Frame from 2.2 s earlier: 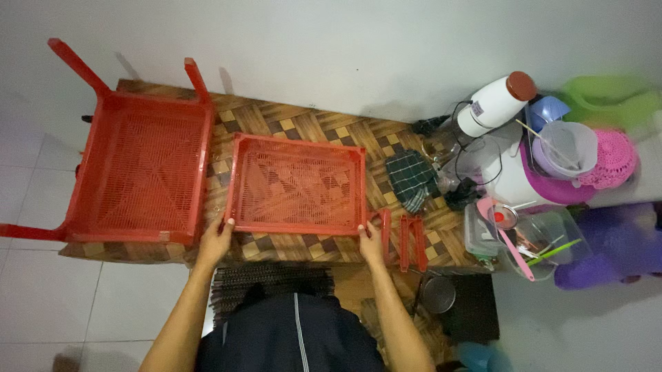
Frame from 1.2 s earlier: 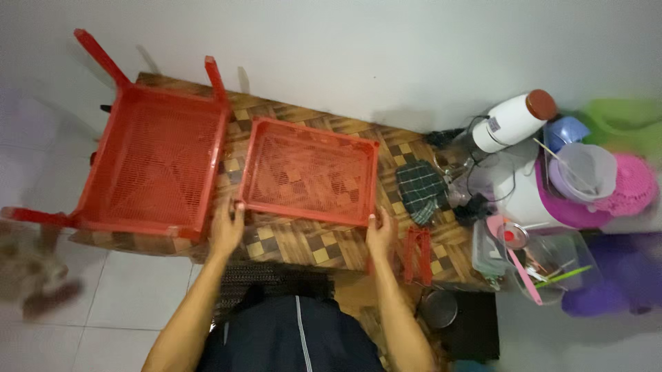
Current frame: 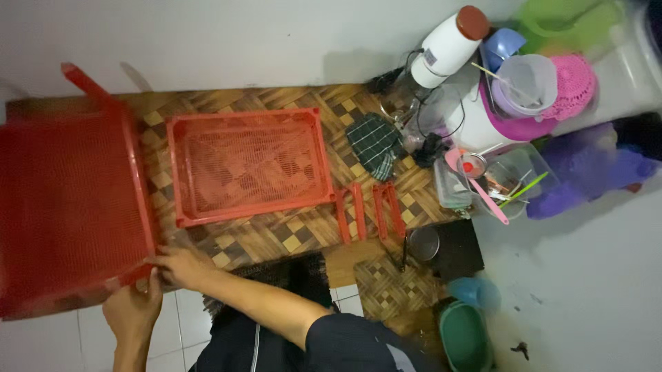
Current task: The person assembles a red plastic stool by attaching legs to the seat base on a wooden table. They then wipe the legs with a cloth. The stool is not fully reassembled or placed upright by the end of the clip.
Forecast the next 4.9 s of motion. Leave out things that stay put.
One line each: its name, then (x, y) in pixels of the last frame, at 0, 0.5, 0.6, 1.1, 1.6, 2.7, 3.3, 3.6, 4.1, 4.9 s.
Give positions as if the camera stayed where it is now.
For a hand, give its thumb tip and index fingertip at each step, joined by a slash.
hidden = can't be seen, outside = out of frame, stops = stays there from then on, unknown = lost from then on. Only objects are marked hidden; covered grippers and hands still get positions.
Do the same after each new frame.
left hand: (156, 270)/(141, 272) (166, 276)/(153, 284) (167, 282)/(145, 275) (238, 242)/(230, 226) (236, 231)/(237, 213) (232, 226)/(237, 210) (228, 227)/(234, 212) (225, 239)/(233, 222) (231, 243)/(234, 230) (226, 238)/(227, 228)
right hand: (160, 273)/(146, 259) (168, 278)/(156, 264) (169, 279)/(158, 260) (289, 225)/(292, 216) (316, 208)/(315, 202) (317, 208)/(316, 203) (314, 212)/(314, 205) (313, 218)/(312, 211) (311, 226)/(310, 219) (357, 231)/(367, 220)

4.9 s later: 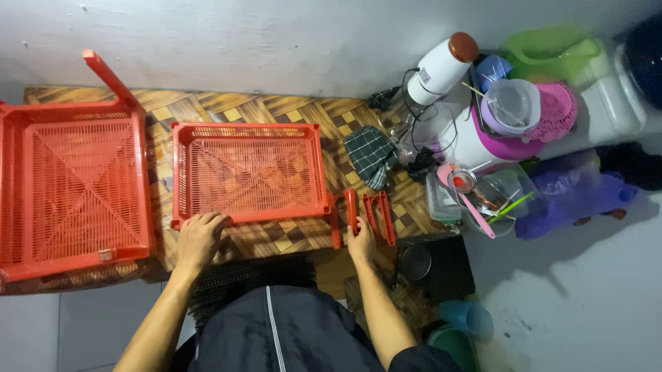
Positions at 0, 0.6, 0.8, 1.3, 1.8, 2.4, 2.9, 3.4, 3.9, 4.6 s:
red plastic stool leg: (352, 214) (312, 215) (275, 232) (267, 242) (270, 242) (270, 247) (269, 246) (268, 247) (269, 247) (234, 246)
left hand: (223, 227)/(225, 217) (247, 224)/(244, 215) (264, 226)/(265, 220) (265, 237)/(265, 232) (269, 237)/(268, 233) (269, 239)/(268, 236) (268, 241)/(267, 237) (267, 242)/(266, 238) (266, 241)/(266, 237) (227, 240)/(233, 237)
right hand: (349, 227)/(358, 217) (316, 228)/(314, 218) (283, 244)/(282, 232) (274, 255)/(273, 242) (277, 256)/(276, 243) (278, 258)/(273, 246) (276, 259)/(273, 247) (276, 260)/(272, 247) (276, 260)/(273, 247) (350, 172)/(356, 161)

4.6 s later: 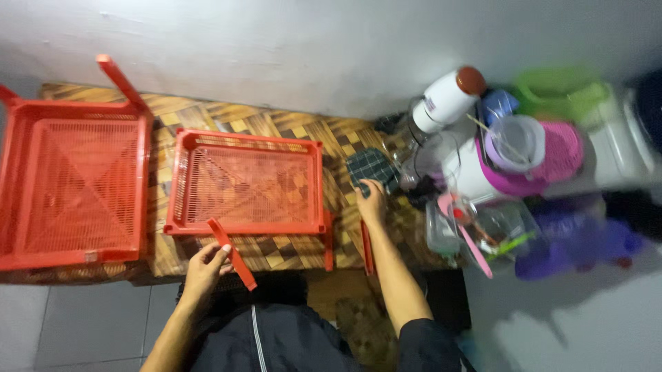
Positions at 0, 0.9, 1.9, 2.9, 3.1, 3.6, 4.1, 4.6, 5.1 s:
red plastic stool leg: (233, 254) (243, 234) (261, 258) (249, 250) (253, 250) (241, 220) (251, 183) (231, 175) (242, 217)
dark green checkered cloth: (371, 172) (391, 184) (250, 229) (261, 262) (254, 236) (243, 253) (250, 200) (237, 236) (259, 224)
left hand: (226, 248)/(232, 245) (233, 227)/(243, 225) (255, 234)/(265, 221) (244, 233)/(251, 220) (246, 226)/(255, 213) (235, 204)/(247, 195) (242, 164)/(256, 163) (221, 155)/(234, 155) (237, 201)/(252, 190)
right hand: (356, 189)/(363, 180) (411, 175)/(411, 176) (255, 239)/(260, 220) (272, 243)/(270, 228) (256, 235)/(257, 218) (252, 250)/(247, 235) (258, 185)/(258, 171) (249, 224)/(247, 211) (270, 193)/(265, 185)

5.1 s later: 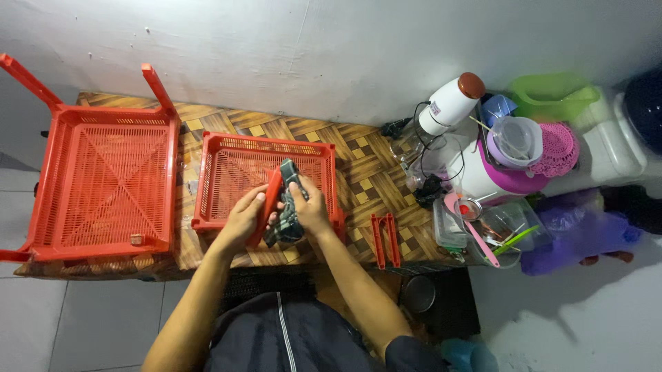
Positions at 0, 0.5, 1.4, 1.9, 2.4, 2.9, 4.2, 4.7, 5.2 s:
red plastic stool leg: (266, 208) (255, 191) (245, 177) (255, 189) (259, 186) (270, 195) (270, 184) (255, 175) (265, 174)
dark green checkered cloth: (288, 207) (272, 214) (267, 227) (280, 208) (276, 235) (284, 180) (287, 202) (280, 217) (294, 220)
left hand: (262, 193)/(274, 184) (253, 174)/(261, 176) (241, 167)/(246, 166) (257, 173)/(262, 175) (258, 169)/(269, 166) (267, 181)/(278, 178) (260, 168)/(272, 168) (244, 155)/(266, 156) (261, 159)/(271, 157)
right hand: (292, 184)/(286, 178) (270, 216)/(271, 202) (269, 239)/(267, 223) (281, 210)/(280, 196) (279, 235)/(278, 220) (277, 191)/(275, 176) (284, 183)/(285, 172) (278, 218)/(275, 205) (295, 211)/(293, 199)

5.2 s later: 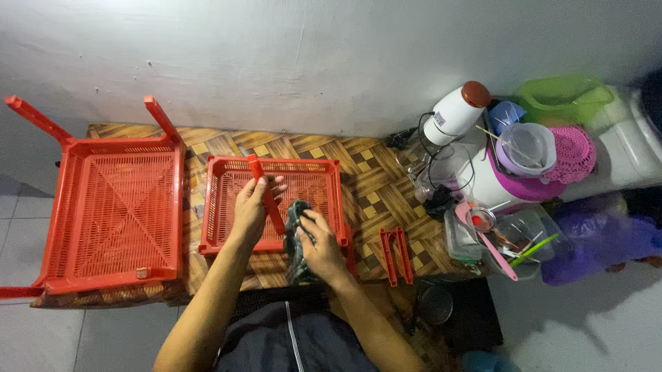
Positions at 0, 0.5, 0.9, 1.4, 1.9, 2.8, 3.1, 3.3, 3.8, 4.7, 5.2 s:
red plastic stool leg: (267, 194) (267, 200) (266, 202) (259, 206) (254, 205) (253, 203) (258, 207) (270, 215) (268, 209) (283, 222) (248, 202)
dark green checkered cloth: (297, 240) (287, 241) (300, 244) (284, 261) (283, 245) (276, 272) (287, 268) (295, 252) (281, 270) (297, 217) (288, 254)
left hand: (262, 179)/(272, 177) (258, 180)/(276, 175) (255, 184)/(272, 180) (246, 188)/(262, 183) (243, 188)/(254, 185) (255, 191)/(243, 188) (254, 196)/(256, 193) (267, 206)/(275, 199) (265, 202)/(272, 195) (282, 221)/(288, 212) (245, 192)/(226, 179)
right hand: (298, 230)/(296, 218) (284, 238)/(282, 224) (299, 238)/(299, 223) (284, 262)/(281, 247) (282, 259)/(277, 243) (280, 252)/(278, 238) (295, 251)/(290, 238) (296, 231)/(294, 217) (285, 257)/(283, 243) (292, 220)/(290, 205) (284, 241)/(281, 227)

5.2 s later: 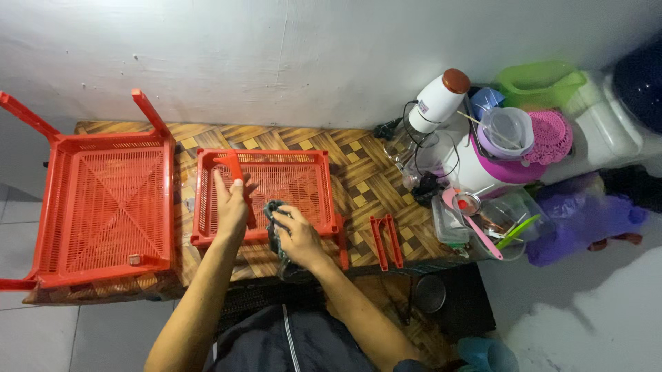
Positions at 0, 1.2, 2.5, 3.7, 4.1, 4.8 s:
red plastic stool leg: (241, 190) (275, 204) (251, 197) (243, 197) (259, 204) (245, 195)
dark green checkered cloth: (281, 238) (290, 205) (278, 247) (270, 250) (283, 232) (270, 235)
left hand: (237, 180)/(219, 168) (274, 198)/(272, 178) (244, 188)/(249, 177) (233, 186)/(247, 196) (256, 191)/(262, 184) (250, 186)/(249, 177)
right hand: (276, 226)/(273, 212) (285, 195)/(286, 181) (284, 234)/(279, 223) (270, 248)/(266, 234) (282, 217)/(282, 203) (271, 240)/(266, 223)

